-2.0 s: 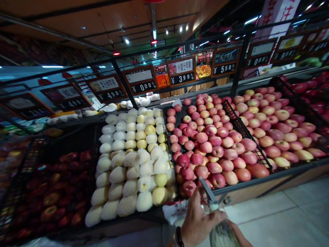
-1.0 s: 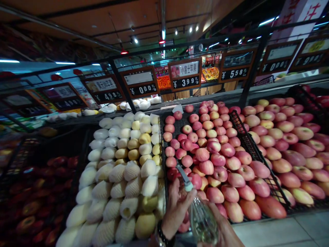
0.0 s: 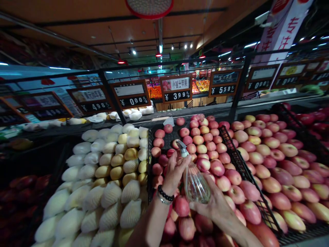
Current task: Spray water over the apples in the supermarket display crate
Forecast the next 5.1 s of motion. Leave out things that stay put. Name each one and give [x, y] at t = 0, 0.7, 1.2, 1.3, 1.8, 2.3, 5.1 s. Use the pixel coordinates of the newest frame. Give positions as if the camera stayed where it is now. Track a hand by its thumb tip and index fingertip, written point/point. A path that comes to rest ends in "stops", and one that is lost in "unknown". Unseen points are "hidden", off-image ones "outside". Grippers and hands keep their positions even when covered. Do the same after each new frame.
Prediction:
clear glass spray bottle: [193, 178] [215, 221] [190, 229] [183, 230] [177, 194] [205, 151] outside
left hand: [191, 155]/[188, 150] [209, 195]/[202, 187] unknown
right hand: [190, 201]/[194, 175] outside/[211, 216] unknown

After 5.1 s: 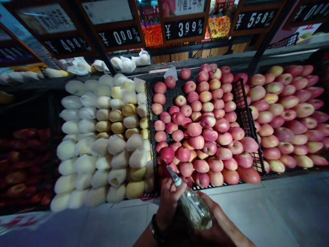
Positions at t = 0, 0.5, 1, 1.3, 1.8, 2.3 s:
clear glass spray bottle: [191, 202] [225, 238] outside outside [281, 216] [257, 143]

